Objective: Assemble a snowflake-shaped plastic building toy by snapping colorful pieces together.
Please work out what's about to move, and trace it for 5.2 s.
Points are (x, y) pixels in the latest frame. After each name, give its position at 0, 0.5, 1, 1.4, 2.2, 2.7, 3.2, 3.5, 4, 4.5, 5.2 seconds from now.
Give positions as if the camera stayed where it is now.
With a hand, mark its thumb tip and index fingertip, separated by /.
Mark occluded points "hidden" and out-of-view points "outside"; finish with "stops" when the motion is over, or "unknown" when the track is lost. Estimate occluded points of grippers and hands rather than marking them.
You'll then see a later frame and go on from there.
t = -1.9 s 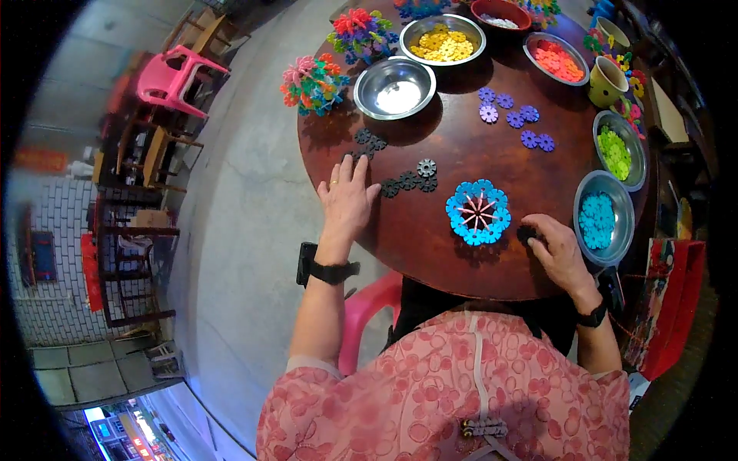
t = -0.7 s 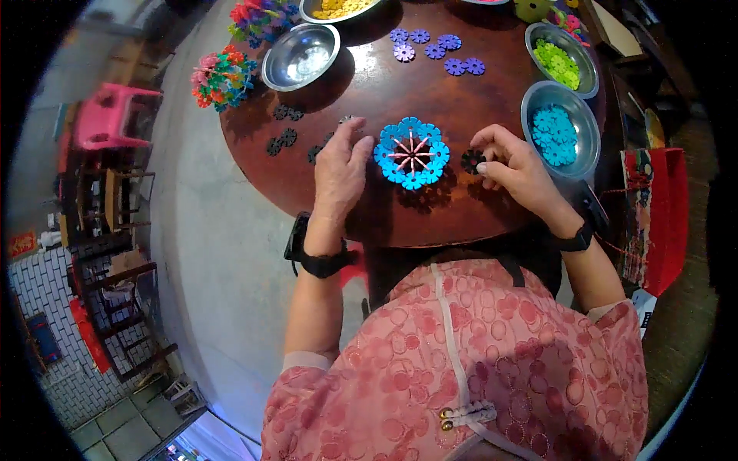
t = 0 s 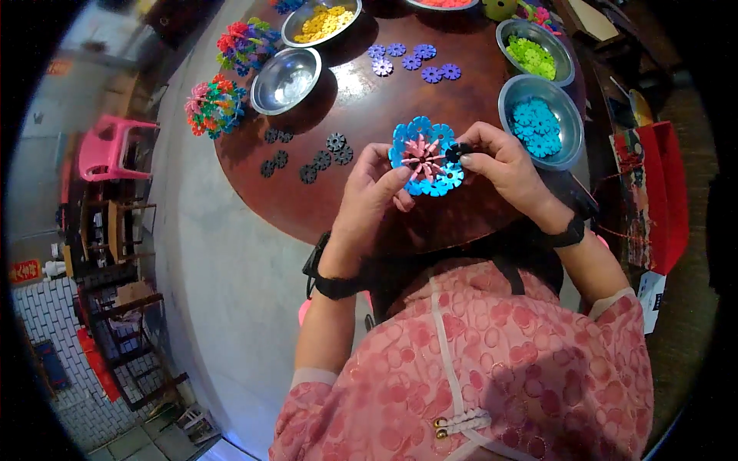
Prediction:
blue and pink snowflake assembly: (426, 157) (411, 170) (389, 168) (389, 170) (389, 181) (390, 180) (390, 184) (393, 186) (399, 182) (408, 185) (289, 156)
black snowflake disc: (459, 152) (456, 165) (461, 163) (448, 175) (448, 181) (446, 184) (441, 192) (442, 193) (441, 189) (445, 168) hidden
left hand: (403, 160)/(399, 155) (380, 163)/(390, 140) (345, 154)/(381, 143) (371, 164)/(382, 140) (338, 157)/(381, 154) (340, 157)/(386, 149) (345, 159)/(388, 153) (350, 164)/(391, 157) (356, 159)/(396, 151) (364, 151)/(407, 144) (247, 157)/(274, 130)
right hand: (462, 156)/(458, 150) (459, 167)/(458, 164) (468, 162)/(463, 161) (456, 177)/(456, 173) (456, 185)/(461, 181) (453, 186)/(463, 185) (448, 197)/(455, 191) (446, 198)/(454, 194) (448, 193)/(452, 185) (463, 167)/(455, 157) (360, 138)/(341, 132)

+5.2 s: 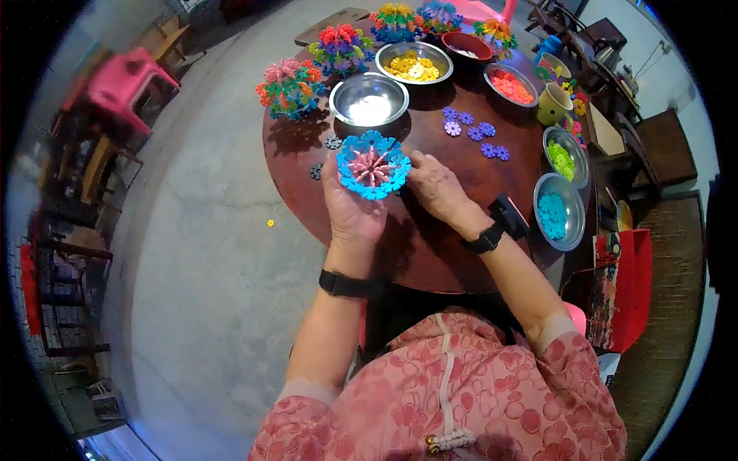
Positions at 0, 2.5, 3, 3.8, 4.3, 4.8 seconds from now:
blue and pink snowflake assembly: (372, 165) (419, 189) (376, 162) (412, 178) (414, 182) (420, 192)
black snowflake disc: hidden (452, 173) (446, 162) (437, 145) (434, 148) (439, 162)
black snowflake disc: hidden (459, 195) (421, 156) (450, 172) (450, 174) (453, 186)
black snowflake disc: hidden hidden (408, 192) (453, 213) (462, 206) (457, 211)
left hand: (327, 147)/(360, 136) (372, 159)/(412, 161) (329, 146)/(361, 136) (373, 156)/(401, 143) (384, 163)/(402, 145) (389, 165)/(413, 159)
right hand: (413, 178)/(398, 167) (459, 205)/(465, 199) (412, 201)/(405, 192) (451, 213)/(459, 198) (466, 210)/(468, 204) (458, 215)/(465, 209)

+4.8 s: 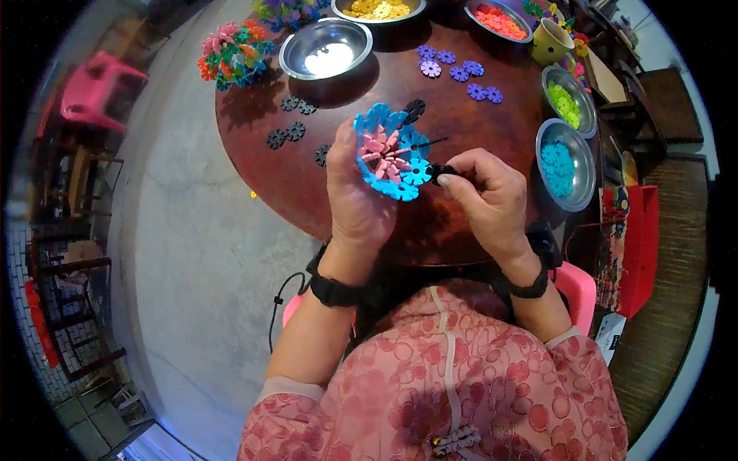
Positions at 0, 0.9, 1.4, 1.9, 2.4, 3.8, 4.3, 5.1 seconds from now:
blue and pink snowflake assembly: (391, 152) (389, 158) (363, 135) (288, 124) (363, 143) (384, 169) (396, 149) (307, 175)
black snowflake disc: (413, 112) (405, 113) hidden hidden hidden (363, 110) (372, 99) hidden
black snowflake disc: (431, 143) (425, 143) (409, 125) (394, 108) (378, 92) (404, 111) (409, 96) hidden
black snowflake disc: (442, 173) (436, 167) (412, 108) (409, 114) (407, 119) (431, 144) (438, 122) hidden
black snowflake disc: hidden hidden hidden (388, 149) (451, 173) (448, 181) (450, 155) hidden
left hand: (345, 124)/(380, 112) (337, 134)/(366, 119) (293, 109)/(350, 103) (233, 127)/(267, 95) (305, 117)/(348, 100) (329, 135)/(363, 118) (368, 128)/(362, 103) (298, 156)/(288, 123)
right hand: (445, 176)/(453, 168) (442, 172)/(446, 164) (435, 125)/(432, 103) (404, 160)/(393, 151) (450, 174)/(456, 156) (450, 185)/(455, 175) (460, 160)/(462, 149) (352, 143)/(333, 129)

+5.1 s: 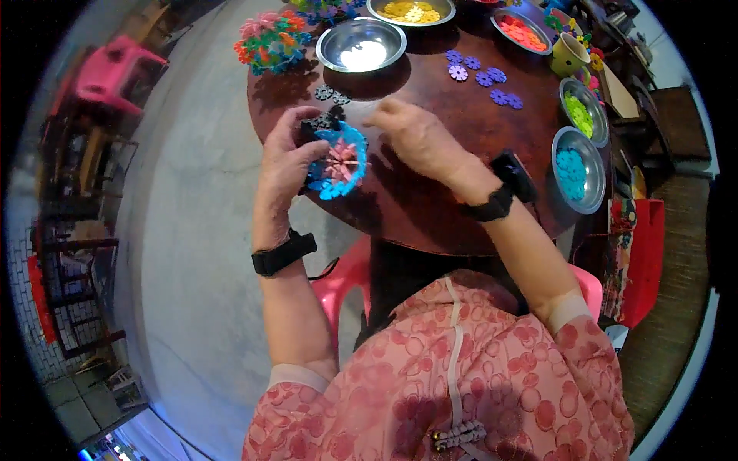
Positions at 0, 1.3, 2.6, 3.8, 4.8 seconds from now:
blue and pink snowflake assembly: (338, 161) (401, 149) (432, 166) (425, 181) (421, 154)
black snowflake disc: hidden (373, 131) (417, 141) (399, 135) hidden
black snowflake disc: hidden (400, 126) (446, 146) (434, 134) hidden
black snowflake disc: hidden (423, 134) (467, 165) (459, 157) hidden
black snowflake disc: hidden (452, 156) (473, 181) (475, 184) (449, 144)
left hand: (330, 142)/(322, 111) (409, 166)/(409, 152) (444, 193)/(444, 189) (370, 140)/(414, 132) (435, 184)/(429, 160)
right hand: (382, 135)/(365, 120) (458, 155)/(456, 148) (472, 184)/(486, 181) (479, 187)/(487, 184) (456, 142)/(456, 134)

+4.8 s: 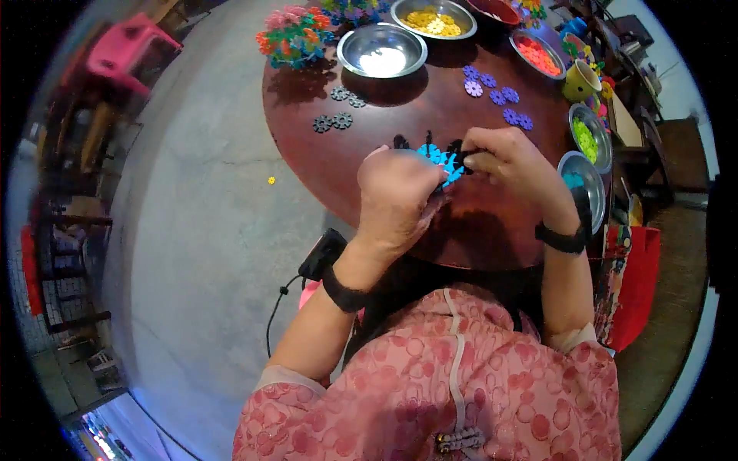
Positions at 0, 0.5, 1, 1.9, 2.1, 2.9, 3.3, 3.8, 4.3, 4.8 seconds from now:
blue and pink snowflake assembly: (436, 165) (261, 130) (368, 137) (454, 169) (450, 171) (469, 194) (473, 189) (475, 194) (478, 208) (496, 223)
black snowflake disc: (322, 123) (326, 128) (382, 147) (487, 193) (485, 193) (502, 170) (500, 191) (499, 228) (512, 218) (526, 213)
black snowflake disc: (339, 93) hidden hidden (496, 165) stops
left hand: (445, 195)/(443, 172) (253, 135)/(255, 133) (377, 144)/(366, 140) (453, 187)/(452, 173) (444, 188)/(445, 171) (468, 191)/(456, 186) (471, 210)/(466, 195) (465, 201)/(456, 166) (472, 214)/(463, 169) (476, 205)/(478, 168)
right hand: (471, 157)/(471, 150) (331, 138)/(322, 109) (401, 151)/(389, 134) (494, 199)/(497, 180) (491, 200)/(494, 181) (510, 173)/(511, 156) (502, 196)/(508, 182) (501, 232)/(507, 222) (517, 222)/(517, 209) (531, 216)/(530, 211)

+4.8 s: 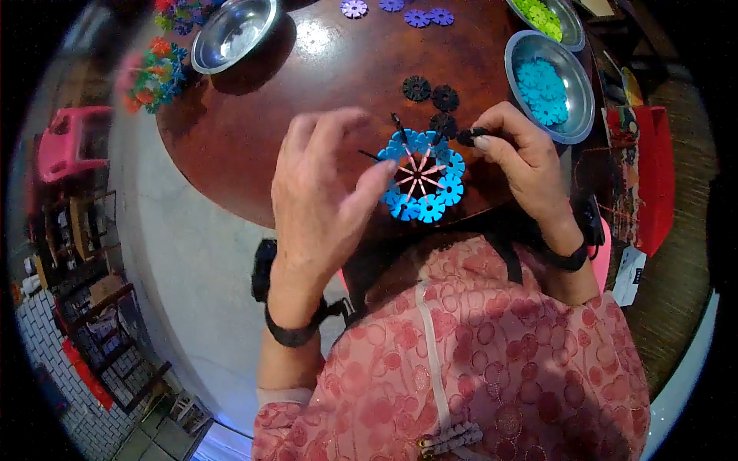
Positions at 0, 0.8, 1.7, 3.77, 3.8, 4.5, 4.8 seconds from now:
blue and pink snowflake assembly: (419, 175) (418, 238) (418, 317) (344, 139) (350, 137) (365, 146) (359, 149)
black snowflake disc: (472, 136) (466, 199) (453, 269) hidden hidden hidden hidden
black snowflake disc: (444, 126) (444, 126) (444, 126) (427, 143) (424, 142) (417, 129) (415, 136)
left hand: (383, 161)/(363, 114) (416, 208)/(412, 186) (432, 285)/(433, 267) (292, 131)/(325, 113) (297, 129)/(331, 111) (344, 137)/(350, 125) (331, 136)/(344, 126)
right hand: (481, 138)/(479, 130) (470, 199)/(468, 185) (459, 267)/(461, 253) (433, 144)/(435, 130) (430, 143)/(431, 132) (427, 131)/(427, 121) (424, 136)/(427, 128)

